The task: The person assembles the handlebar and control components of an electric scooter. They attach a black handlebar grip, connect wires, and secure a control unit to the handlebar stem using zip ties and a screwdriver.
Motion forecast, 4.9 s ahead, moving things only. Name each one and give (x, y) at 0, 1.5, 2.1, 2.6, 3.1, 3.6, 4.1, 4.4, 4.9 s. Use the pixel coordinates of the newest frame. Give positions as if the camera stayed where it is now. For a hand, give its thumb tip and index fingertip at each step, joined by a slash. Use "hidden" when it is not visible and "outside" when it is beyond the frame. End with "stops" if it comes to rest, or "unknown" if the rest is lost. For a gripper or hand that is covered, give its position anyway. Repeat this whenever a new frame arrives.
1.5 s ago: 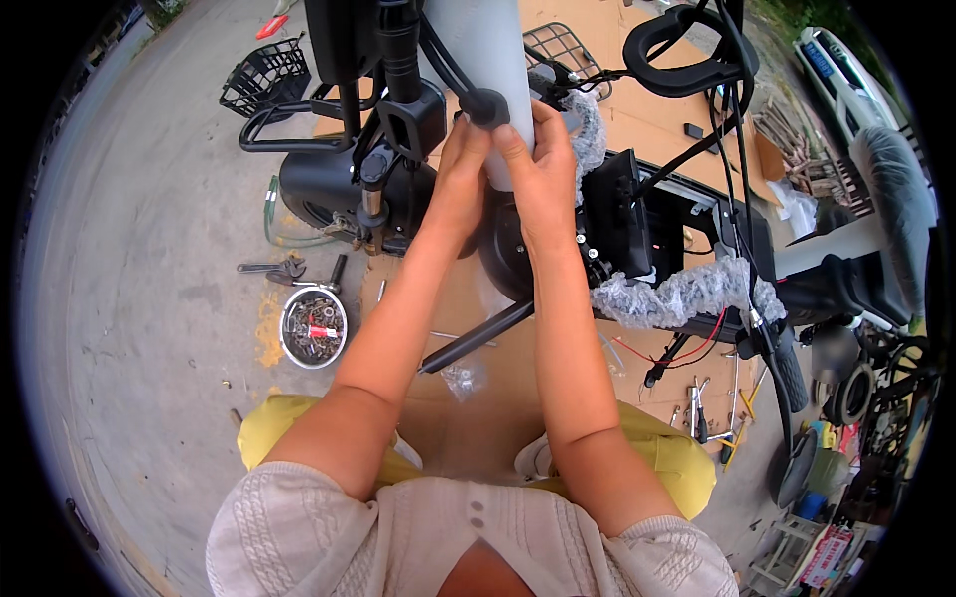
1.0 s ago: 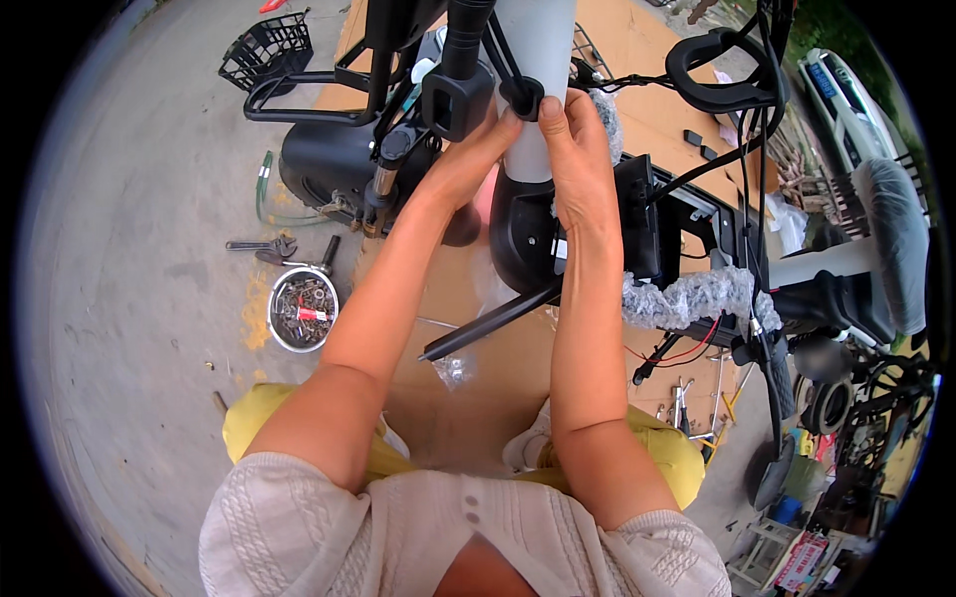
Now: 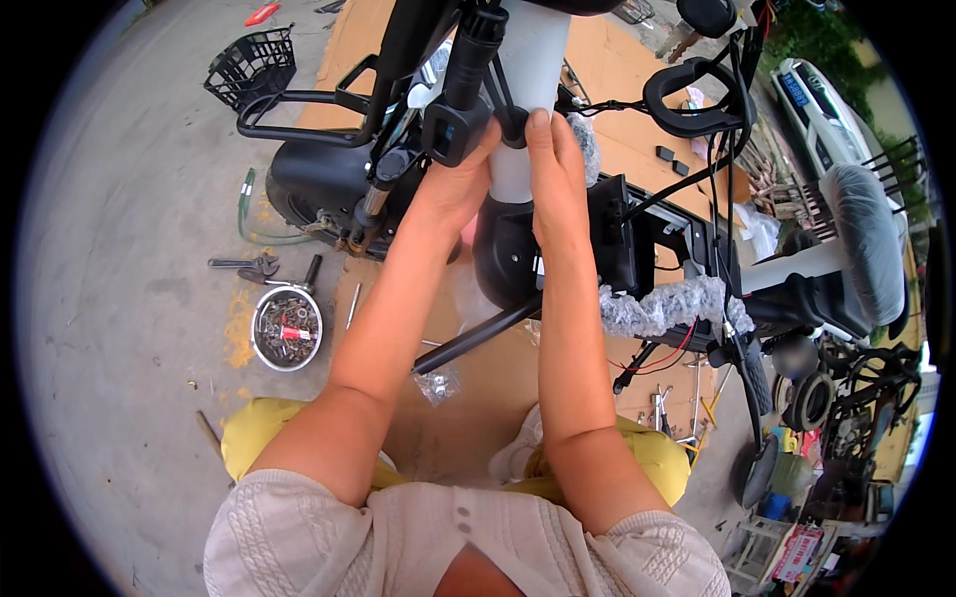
left hand: (494, 119)/(502, 97) (485, 139)/(496, 115) (499, 146)/(491, 119) (476, 135)/(493, 114) (490, 125)/(494, 114) (477, 89)/(463, 58) (498, 60)/(489, 76) (495, 68)/(489, 79) (494, 92)/(484, 90)
right hand: (534, 110)/(522, 109) (521, 139)/(533, 109) (504, 152)/(539, 112) (505, 155)/(544, 125) (503, 162)/(527, 138) (496, 149)/(524, 129) (489, 145)/(524, 124) (494, 139)/(526, 119) (479, 137)/(540, 101)

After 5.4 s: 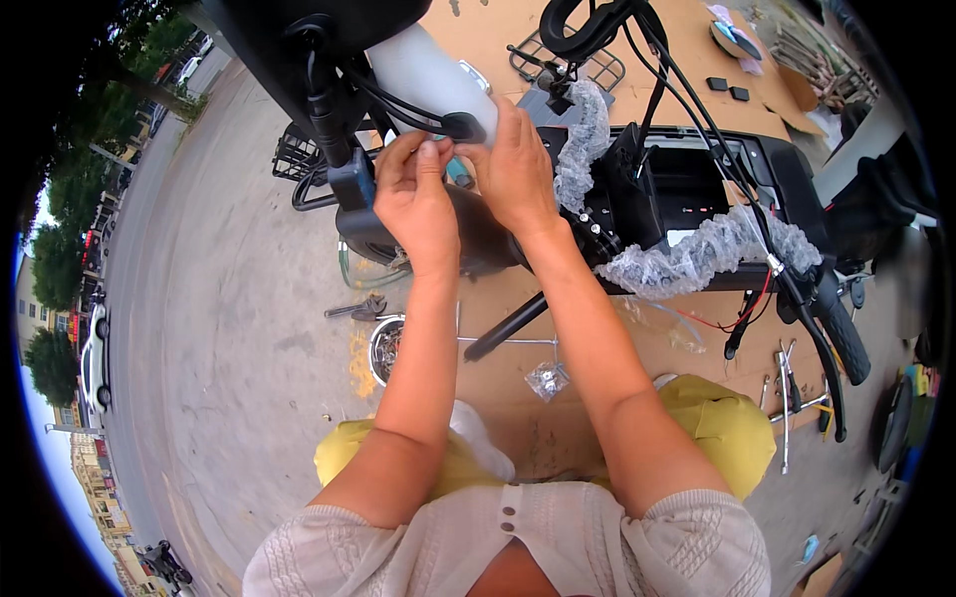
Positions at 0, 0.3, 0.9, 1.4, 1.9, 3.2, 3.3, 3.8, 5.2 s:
black rubber cable grommet: (463, 128) (468, 128) (496, 119) (500, 117) (507, 114) (497, 119) (496, 120) (479, 133) (467, 130)
left hand: (432, 142)/(427, 133) (463, 149)/(465, 146) (486, 140)/(492, 141) (486, 135)/(488, 117) (484, 130)/(499, 121) (473, 129)/(509, 118) (474, 130)/(511, 120) (457, 136)/(495, 114) (449, 139)/(475, 116)
right hand: (456, 148)/(499, 99) (467, 145)/(501, 99) (489, 133)/(517, 94) (497, 135)/(513, 96) (502, 130)/(526, 101) (495, 117)/(504, 104) (494, 117)/(504, 104) (486, 132)/(484, 108) (459, 127)/(474, 105)

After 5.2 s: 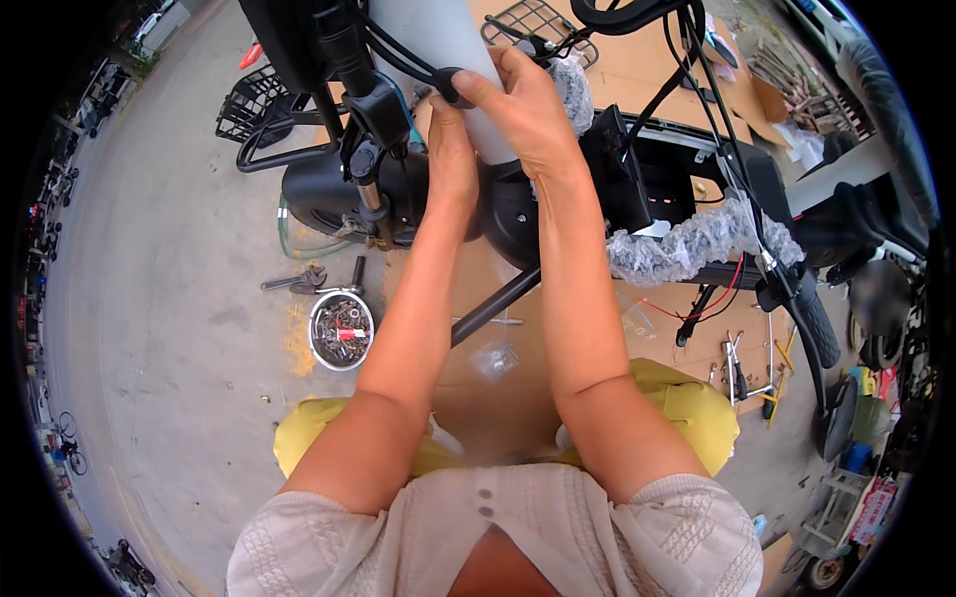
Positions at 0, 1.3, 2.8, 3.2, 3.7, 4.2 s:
black rubber cable grommet: (456, 87) (445, 91) (467, 89) (462, 91) (466, 94) (476, 93)
left hand: (436, 93)/(460, 74) (465, 98)/(440, 79) (475, 104)/(459, 80) (456, 106)/(450, 92) (452, 105)/(451, 90) (453, 98)/(473, 80)
right hand: (453, 79)/(467, 61) (478, 99)/(483, 58) (478, 90)/(488, 57) (479, 111)/(498, 60) (473, 113)/(501, 68) (489, 108)/(503, 65)

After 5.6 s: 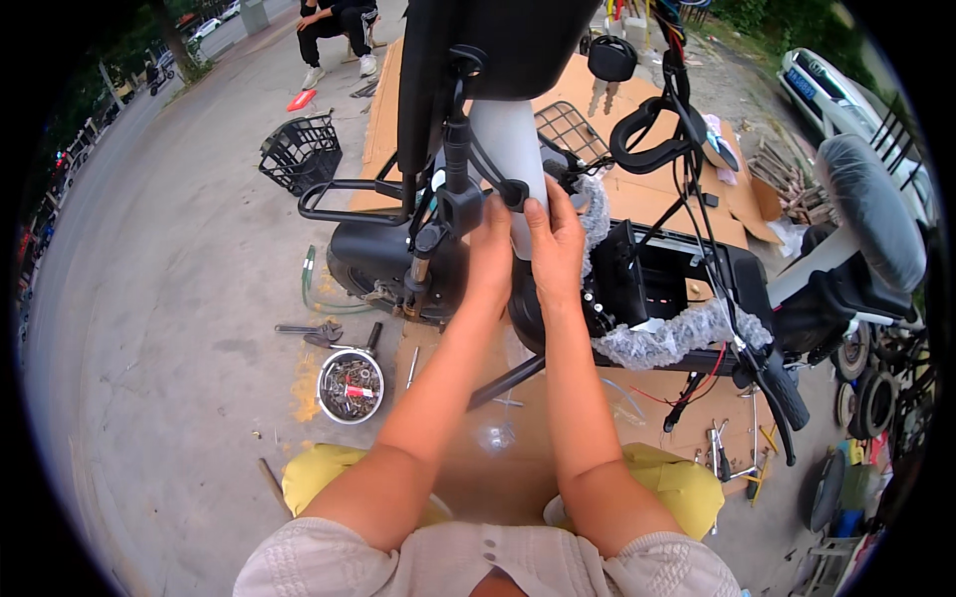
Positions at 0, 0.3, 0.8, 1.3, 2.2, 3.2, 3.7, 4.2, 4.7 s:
black turn signal stalk with blue lens: (460, 199) (460, 199) (460, 199) (460, 199) (460, 199) (460, 199) (442, 211) stops
left hand: (493, 195)/(510, 188) (497, 197)/(508, 194) (505, 196)/(509, 183) (512, 198)/(520, 186) (534, 195)/(539, 183) (466, 226)/(471, 192) (466, 258)/(433, 184) (458, 257)/(434, 199) (454, 255)/(419, 195)
right hand: (529, 202)/(538, 177) (516, 215)/(548, 167) (514, 204)/(562, 149) (518, 191)/(562, 140) (537, 191)/(580, 151) (529, 215)/(561, 164) (468, 176)/(464, 153) (483, 124)/(451, 132) (485, 107)/(454, 116)

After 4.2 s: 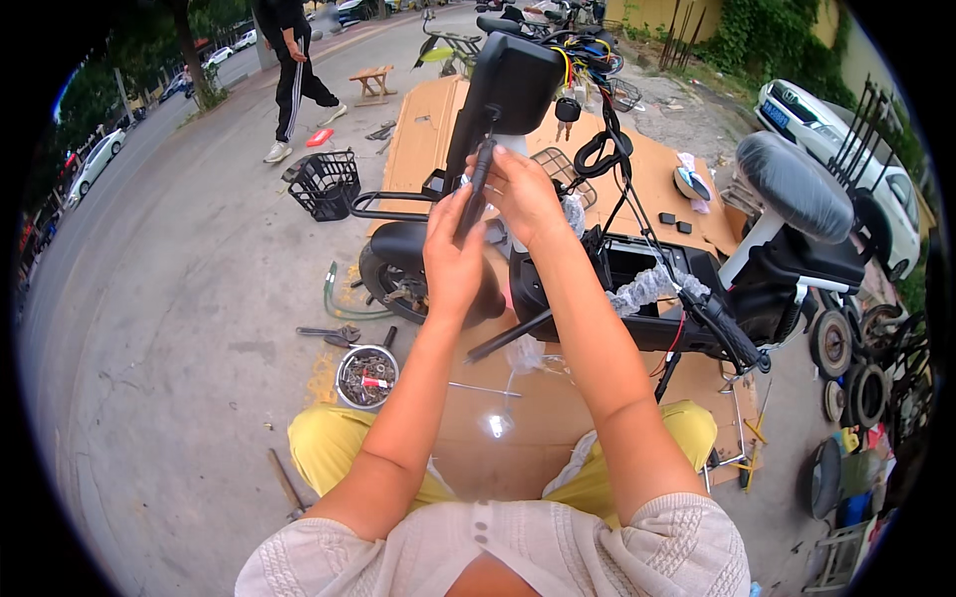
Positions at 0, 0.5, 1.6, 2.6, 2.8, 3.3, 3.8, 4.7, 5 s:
black turn signal stalk with blue lens: (474, 201) (475, 198) (479, 150) (482, 140) (484, 135) (456, 134) (462, 160) (460, 155) (453, 151)
left hand: (481, 226)/(469, 189) (480, 223)/(462, 184) (480, 160)/(478, 129) (478, 152)/(483, 124) (478, 147)/(487, 120) (483, 129)/(452, 114) (461, 125)/(490, 132) (469, 120)/(487, 133) (469, 116)/(486, 129)
right hand: (498, 149)/(478, 153) (499, 139)/(480, 145) (511, 216)/(534, 183) stops

